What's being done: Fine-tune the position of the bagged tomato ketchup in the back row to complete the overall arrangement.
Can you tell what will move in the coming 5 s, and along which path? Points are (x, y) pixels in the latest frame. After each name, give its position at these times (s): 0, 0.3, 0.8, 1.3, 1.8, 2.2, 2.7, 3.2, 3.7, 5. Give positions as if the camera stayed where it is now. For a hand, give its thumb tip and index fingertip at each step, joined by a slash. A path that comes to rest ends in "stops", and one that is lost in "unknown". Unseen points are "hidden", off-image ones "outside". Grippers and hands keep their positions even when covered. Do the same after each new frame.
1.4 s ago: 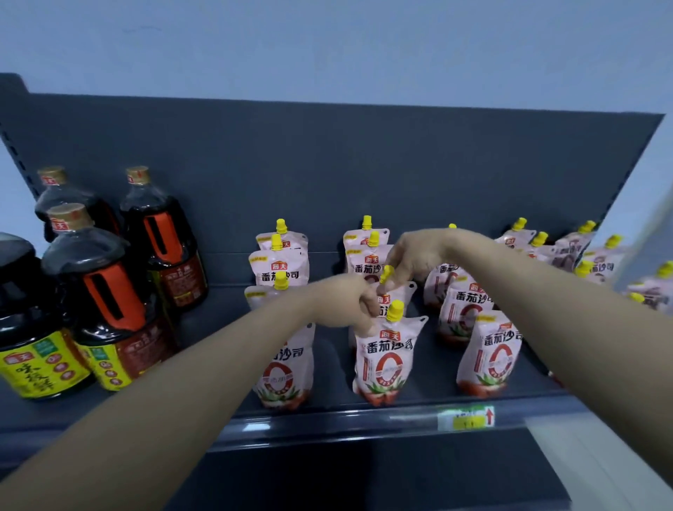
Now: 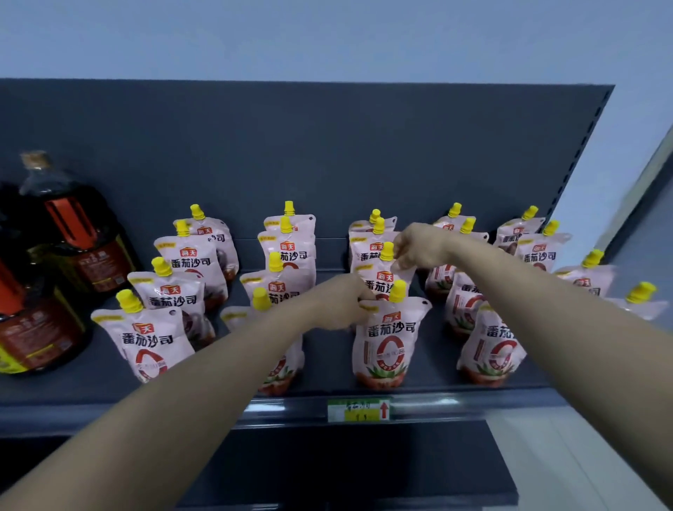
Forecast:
pink ketchup pouch with yellow cap: (468, 301) (468, 301) (468, 301) (490, 284) (492, 285) (481, 285) (476, 302) stops
pink ketchup pouch with yellow cap: (454, 263) (454, 263) (454, 263) (454, 263) (454, 263) (454, 263) (467, 251) stops
left hand: (366, 318)/(356, 324) (365, 312)/(362, 313) (448, 255)/(459, 249) (495, 311)/(488, 321) (497, 316)/(494, 316) (475, 243)/(474, 241) (458, 237)/(453, 237) (452, 241)/(447, 243) (414, 196)/(420, 194) (354, 221)/(360, 213)
right hand: (393, 269)/(397, 265) (393, 262)/(406, 262) (451, 226)/(451, 228) (508, 279)/(505, 264) (506, 278)/(530, 280) (529, 271)/(503, 271) (483, 215)/(481, 214) (451, 216)/(480, 216) (457, 191)/(472, 191) (385, 217)/(400, 218)

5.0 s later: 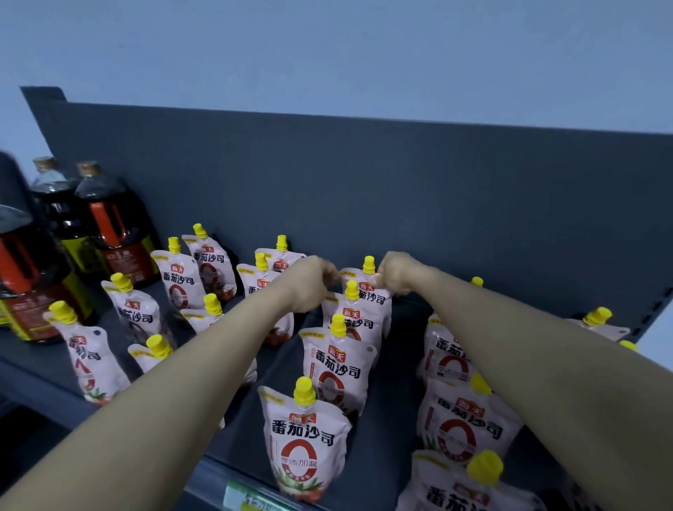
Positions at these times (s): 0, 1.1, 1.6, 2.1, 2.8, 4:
pink ketchup pouch with yellow cap: (615, 413) (615, 413) (623, 398) (602, 389) (595, 386) (653, 414)
pink ketchup pouch with yellow cap: (587, 358) (587, 358) (617, 354) (617, 346) (617, 346) (665, 379)
pink ketchup pouch with yellow cap: (623, 478) (623, 478) (623, 478) (623, 478) (623, 478) (643, 465)
left hand: (322, 287)/(337, 277) (592, 329)/(615, 333) (584, 361)/(589, 356) (583, 359)/(573, 361) (568, 356)/(573, 364) outside
right hand: (375, 282)/(389, 288) (618, 311)/(625, 309) (635, 334)/(635, 318) (583, 313)/(633, 327) (601, 306)/(635, 327) outside

